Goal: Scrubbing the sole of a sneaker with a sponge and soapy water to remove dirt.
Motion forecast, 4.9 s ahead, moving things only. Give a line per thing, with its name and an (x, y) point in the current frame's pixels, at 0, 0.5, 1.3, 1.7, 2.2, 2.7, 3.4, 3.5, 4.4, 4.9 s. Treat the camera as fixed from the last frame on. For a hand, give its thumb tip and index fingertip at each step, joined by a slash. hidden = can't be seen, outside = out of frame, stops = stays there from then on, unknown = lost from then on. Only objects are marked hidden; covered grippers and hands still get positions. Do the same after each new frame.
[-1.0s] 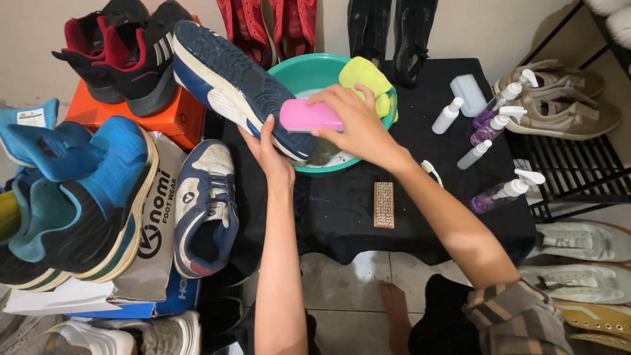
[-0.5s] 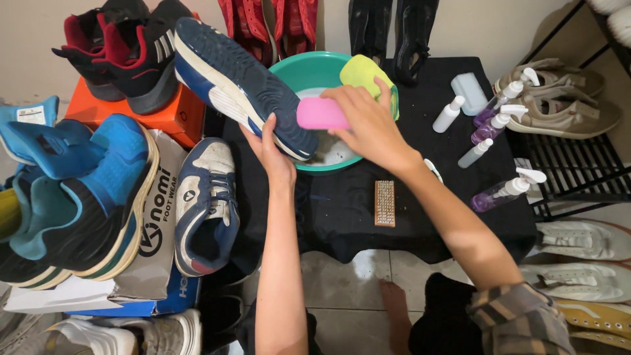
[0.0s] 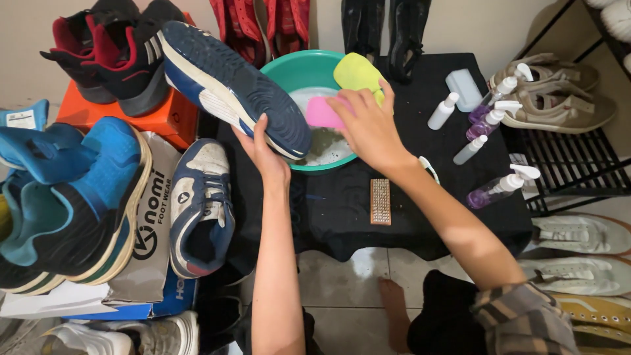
navy and white sneaker: (232, 91) (235, 90) (238, 93) (232, 90) (242, 75) (226, 65) (230, 66) (231, 66) (249, 94) (254, 103)
pink scrub brush: (329, 112) (324, 120) (336, 120) (351, 111) (356, 110) (357, 112) (355, 115) (354, 115) (353, 116) (364, 101)
left hand: (265, 110)/(229, 107) (266, 110)/(229, 107) (264, 112)/(231, 106) (261, 114)/(231, 103) (266, 122)/(241, 100) (278, 111)/(220, 99) (283, 109)/(224, 97) (282, 108)/(224, 98) (280, 106)/(233, 113) (266, 118)/(250, 108)
right hand: (337, 128)/(330, 98) (330, 134)/(319, 110) (342, 137)/(333, 115) (355, 130)/(350, 102) (360, 128)/(359, 95) (363, 128)/(361, 96) (361, 132)/(358, 99) (360, 134)/(356, 100) (359, 134)/(357, 100) (367, 119)/(369, 87)

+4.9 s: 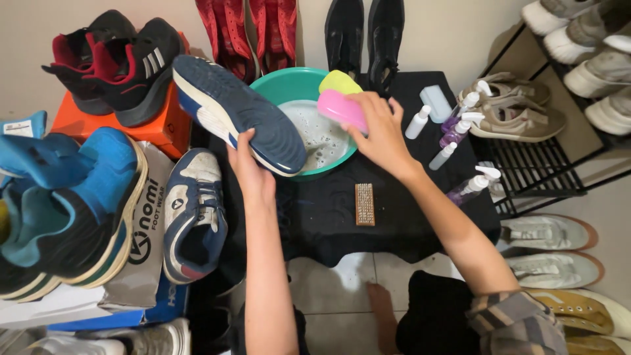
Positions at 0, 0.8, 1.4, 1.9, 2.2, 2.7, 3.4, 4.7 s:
navy and white sneaker: (240, 114) (256, 135) (281, 152) (295, 158) (299, 164) (303, 182) (315, 186) (305, 189)
pink scrub brush: (343, 110) (319, 121) (316, 75) (311, 72) (314, 70) (321, 81) (375, 177) (385, 202)
left hand: (251, 128)/(236, 120) (251, 145)/(254, 140) (264, 158)/(268, 157) (275, 162)/(282, 162) (278, 169)/(285, 169) (284, 194)/(290, 188) (305, 223)/(299, 197) (309, 239)/(293, 204)
right hand: (347, 127)/(347, 98) (325, 126)/(323, 114) (326, 88)/(317, 58) (320, 90)/(313, 67) (322, 89)/(311, 64) (327, 100)/(316, 80) (390, 174)/(379, 170) (402, 198)/(392, 199)

